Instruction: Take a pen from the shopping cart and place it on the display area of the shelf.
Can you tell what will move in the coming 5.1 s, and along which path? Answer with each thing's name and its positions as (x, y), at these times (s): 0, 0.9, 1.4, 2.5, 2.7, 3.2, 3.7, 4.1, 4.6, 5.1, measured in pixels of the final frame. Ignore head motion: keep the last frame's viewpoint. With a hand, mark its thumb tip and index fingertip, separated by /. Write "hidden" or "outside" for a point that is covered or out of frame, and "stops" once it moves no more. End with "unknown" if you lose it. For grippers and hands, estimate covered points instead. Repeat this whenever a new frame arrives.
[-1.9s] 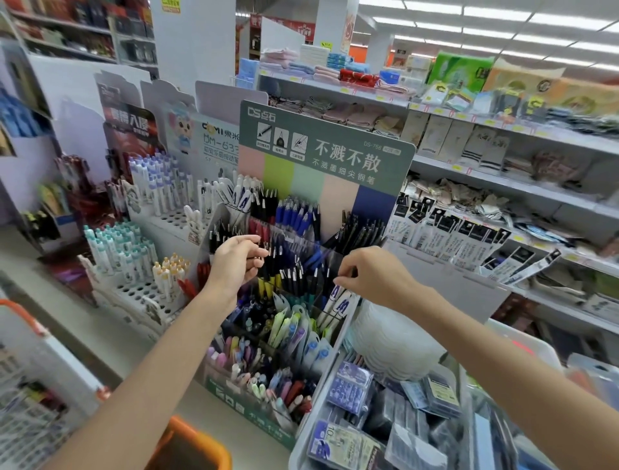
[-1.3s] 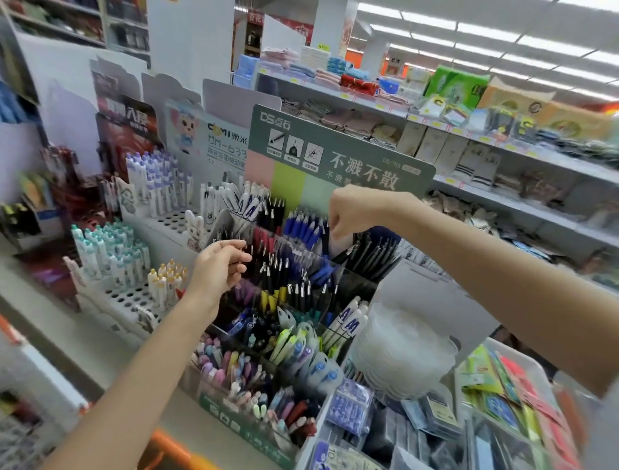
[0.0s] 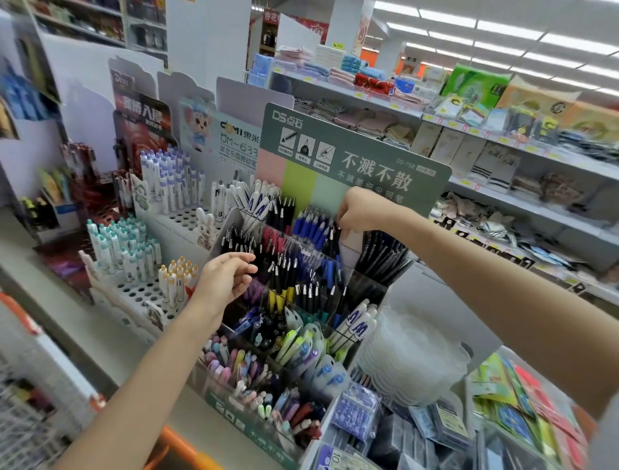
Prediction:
bunch of white and blue pens: hidden hidden hidden (45, 466) (65, 465) outside outside (5, 448) outside outside
left hand: (241, 267)/(255, 258) (237, 269)/(252, 259) (176, 295)/(188, 280) outside (87, 446)/outside outside outside (29, 418)/outside (11, 451)/outside outside
right hand: (347, 227)/(341, 235) (335, 222)/(340, 227) (259, 200)/(251, 197) (95, 406)/(76, 377) (86, 405)/(73, 380) (85, 407)/(72, 381) (82, 404)/(70, 381) (86, 409)/(74, 381) (85, 410)/(75, 381) (69, 373)/(75, 363)

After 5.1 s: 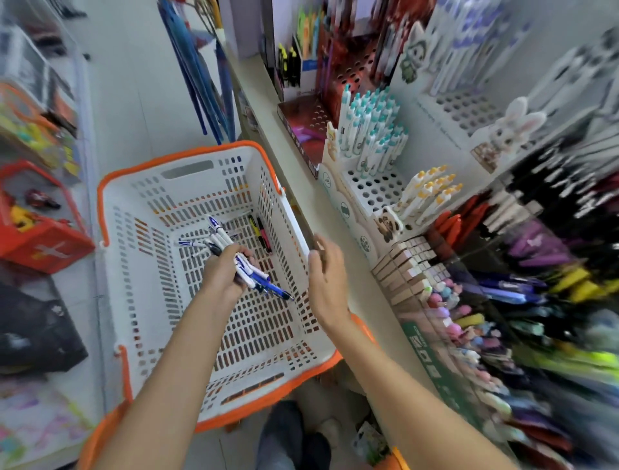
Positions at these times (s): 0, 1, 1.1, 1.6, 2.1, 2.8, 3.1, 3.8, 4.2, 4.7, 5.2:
bunch of white and blue pens: (242, 262) (211, 346) (209, 344) (204, 339) (181, 345) (174, 302) (158, 286) (193, 287) (267, 300) (368, 268) outside
white pen with blue clip: hidden hidden hidden hidden hidden hidden hidden (261, 261) (291, 308) (397, 271) outside
left hand: (242, 249)/(246, 254) (238, 346)/(251, 306) (242, 345)/(247, 304) (232, 334)/(241, 305) (220, 346)/(234, 313) (187, 282)/(196, 274) (176, 271)/(179, 262) (210, 280)/(212, 261) (294, 293)/(298, 279) (389, 268)/(399, 264) outside
right hand: (311, 249)/(311, 237) (221, 291)/(226, 257) (217, 297)/(221, 253) (217, 292)/(212, 250) (232, 211)/(222, 191) (208, 290)/(192, 289) (189, 319)/(217, 298) (288, 218)/(276, 211) (271, 239)/(264, 230) (432, 236)/(423, 213) outside

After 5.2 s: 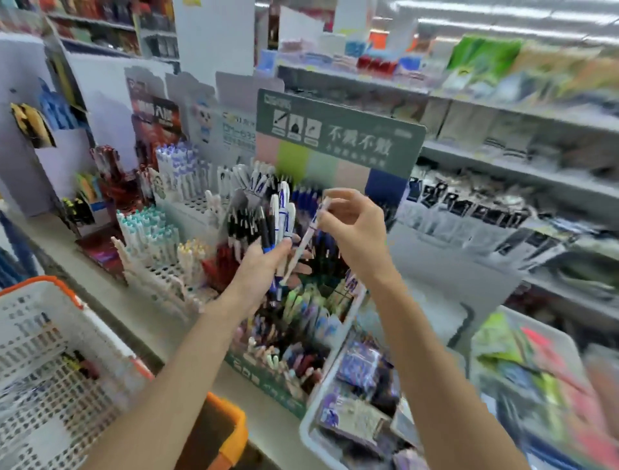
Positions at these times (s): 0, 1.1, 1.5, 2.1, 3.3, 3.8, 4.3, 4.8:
bunch of white and blue pens: (278, 233) (283, 256) (287, 252) (286, 253) (274, 258) (271, 258) (289, 261) (280, 258)
white pen with blue clip: (306, 239) (350, 278) (351, 281) hidden hidden hidden hidden hidden
white pen with blue clip: hidden (294, 249) (300, 253) (333, 250) (354, 269) (346, 283) hidden hidden
white pen with blue clip: hidden hidden hidden hidden hidden (279, 245) (305, 252) (361, 239)
left hand: (287, 239)/(296, 241) (295, 265)/(302, 262) (298, 262)/(306, 256) (299, 263)/(307, 253) (285, 270)/(295, 261) (284, 272)/(293, 262) (302, 269)/(314, 265) (292, 267)/(304, 260)
right hand: (320, 214)/(322, 197) (354, 263)/(355, 257) (377, 237)/(372, 225) (347, 230)/(353, 218) (365, 256)/(371, 244) (347, 267)/(350, 263) (358, 244)/(354, 231) (380, 226)/(392, 211)

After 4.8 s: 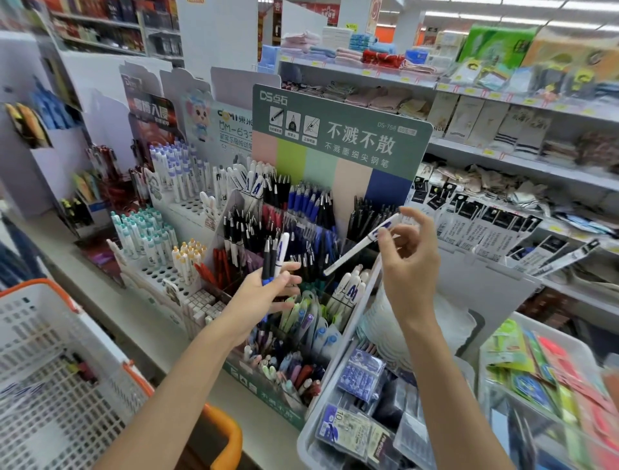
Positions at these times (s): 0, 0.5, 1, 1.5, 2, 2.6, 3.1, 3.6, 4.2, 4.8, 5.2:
bunch of white and blue pens: (275, 264) (269, 272) (271, 277) (289, 284) (276, 274) (272, 280) (291, 273) hidden hidden hidden hidden
white pen with blue clip: (361, 245) (346, 274) (343, 289) hidden hidden hidden hidden hidden hidden hidden hidden
white pen with blue clip: (280, 258) (276, 262) (278, 264) (307, 269) (345, 252) (342, 284) hidden hidden hidden hidden hidden
blue and black pen: hidden hidden hidden hidden hidden hidden hidden (299, 254) (324, 212) (345, 190) (337, 216)
blue and black pen: hidden hidden hidden hidden hidden hidden hidden (279, 265) (222, 262) (241, 242) (249, 243)
left hand: (288, 273)/(301, 266) (284, 279)/(299, 272) (286, 289)/(301, 274) (311, 283)/(328, 274) (292, 269)/(308, 260) (277, 280)/(287, 278) (301, 272)/(318, 268) (294, 265)/(307, 254) (220, 252)/(235, 256) (243, 236)/(252, 226) (251, 239)/(259, 230)
right hand: (381, 231)/(394, 215) (353, 258)/(359, 244) (350, 266)/(347, 269) (323, 248)/(322, 231) (368, 234)/(375, 227) (347, 267)/(349, 265) (341, 248)/(336, 235) (308, 239)/(310, 228) (340, 196)/(344, 184) (357, 157)/(360, 139) (342, 192)/(343, 192)

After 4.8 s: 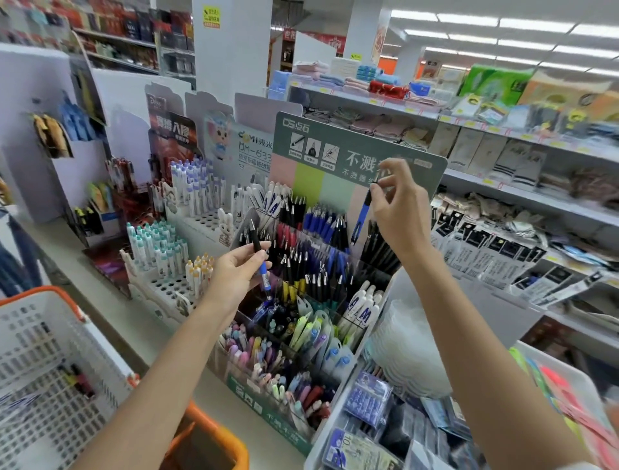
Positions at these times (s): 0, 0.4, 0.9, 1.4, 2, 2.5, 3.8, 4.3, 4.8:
blue and black pen: (363, 215) (351, 238) hidden hidden hidden hidden hidden hidden hidden
blue and black pen: (260, 260) (267, 261) (290, 255) (328, 234) (347, 243) hidden hidden hidden hidden
bunch of white, pink and yellow pens: (73, 383) (73, 383) (73, 383) (73, 383) (73, 383) (73, 383) (31, 410) (39, 411) (70, 392)
left hand: (262, 254)/(271, 245) (270, 257)/(278, 249) (294, 254)/(291, 241) (322, 230)/(318, 222) (267, 247)/(269, 239) (131, 299)/(143, 285) (18, 437)/outside (3, 436)/(5, 414) (66, 387)/(53, 400)
right hand: (375, 185)/(379, 169) (357, 216)/(358, 216) (375, 191)/(367, 184) (344, 205)/(344, 192) (351, 222)/(348, 224) (219, 251)/(211, 243) (105, 358)/(99, 322) stops

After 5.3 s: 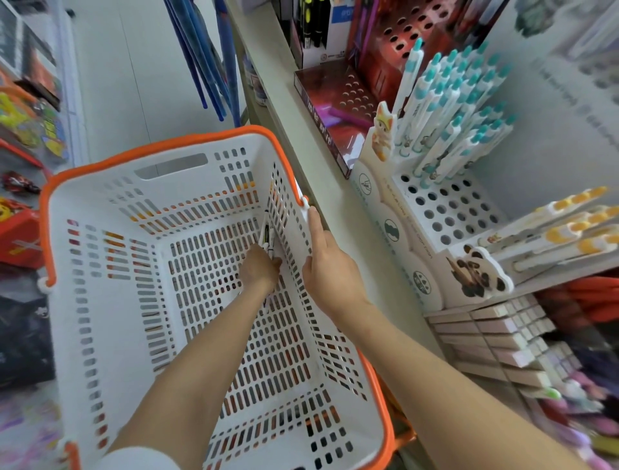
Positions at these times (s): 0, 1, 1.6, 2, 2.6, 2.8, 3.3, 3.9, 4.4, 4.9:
bunch of white, pink and yellow pens: (267, 242) (230, 323) hidden hidden hidden hidden hidden hidden hidden hidden
left hand: (277, 258)/(259, 257) (264, 250)/(276, 272) outside unknown
right hand: (312, 257)/(318, 205) (353, 291)/(296, 296) outside unknown

